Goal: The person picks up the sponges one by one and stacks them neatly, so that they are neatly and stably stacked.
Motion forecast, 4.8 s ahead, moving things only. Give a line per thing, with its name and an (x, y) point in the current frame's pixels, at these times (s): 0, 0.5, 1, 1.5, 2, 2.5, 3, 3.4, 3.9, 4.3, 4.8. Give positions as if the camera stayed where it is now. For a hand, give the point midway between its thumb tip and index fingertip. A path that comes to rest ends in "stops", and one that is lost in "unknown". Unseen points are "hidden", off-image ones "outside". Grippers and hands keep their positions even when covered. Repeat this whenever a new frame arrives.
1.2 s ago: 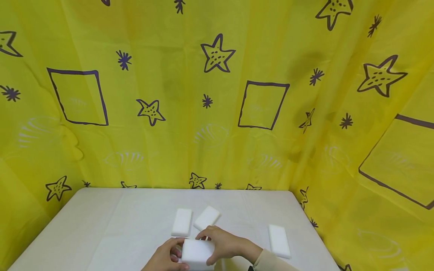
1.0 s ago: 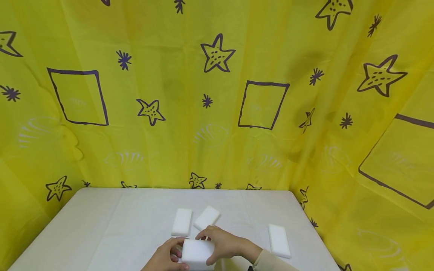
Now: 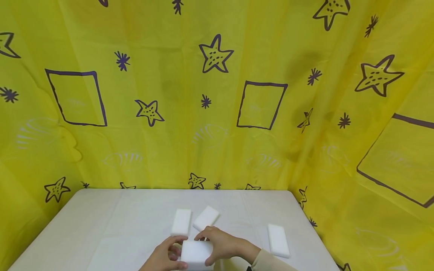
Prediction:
right hand: (203, 254) (203, 255) (204, 253) (214, 248) (240, 228) (270, 227) (284, 232) (283, 235) (280, 238) stops

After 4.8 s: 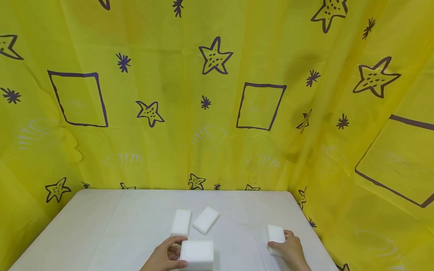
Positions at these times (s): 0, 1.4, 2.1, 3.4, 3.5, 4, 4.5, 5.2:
white rectangular sponge: (276, 239) (271, 238) (267, 237) (257, 238) (256, 237) (254, 236) (251, 233) (242, 230)
right hand: (280, 240) (276, 237) (271, 235) (261, 240) (261, 240) (259, 239) (256, 238) (248, 235)

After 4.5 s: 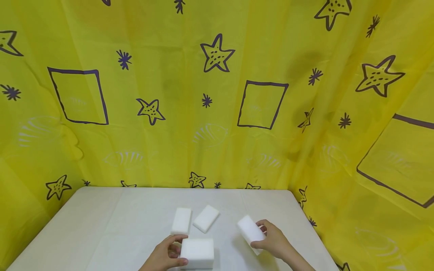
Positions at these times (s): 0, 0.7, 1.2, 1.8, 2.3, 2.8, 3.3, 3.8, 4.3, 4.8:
white rectangular sponge: (252, 233) (242, 230) (235, 228) (226, 230) (220, 232) (214, 237) (208, 241) (203, 245) (200, 247) (198, 247)
right hand: (257, 237) (249, 234) (241, 234) (233, 235) (227, 237) (221, 242) (215, 246) (211, 249) (207, 250) (206, 250)

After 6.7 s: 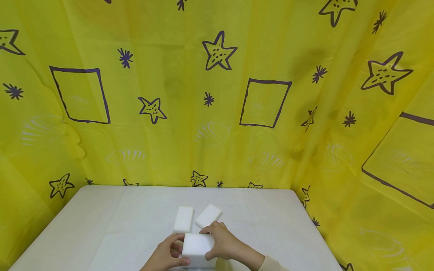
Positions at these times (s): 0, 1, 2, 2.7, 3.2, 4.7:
right hand: (206, 248) (206, 249) (206, 249) (216, 212) (216, 210) (217, 215)

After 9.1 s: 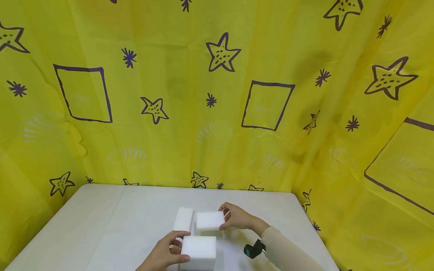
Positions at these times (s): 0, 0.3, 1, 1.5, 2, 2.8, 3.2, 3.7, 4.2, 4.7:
white rectangular sponge: (210, 221) (211, 221) (212, 223) (213, 223) (213, 225) (210, 234) (207, 238) (204, 242) (201, 243) (200, 244)
right hand: (222, 222) (223, 223) (224, 224) (225, 226) (227, 227) (223, 236) (221, 241) (219, 245) (215, 245) (215, 247)

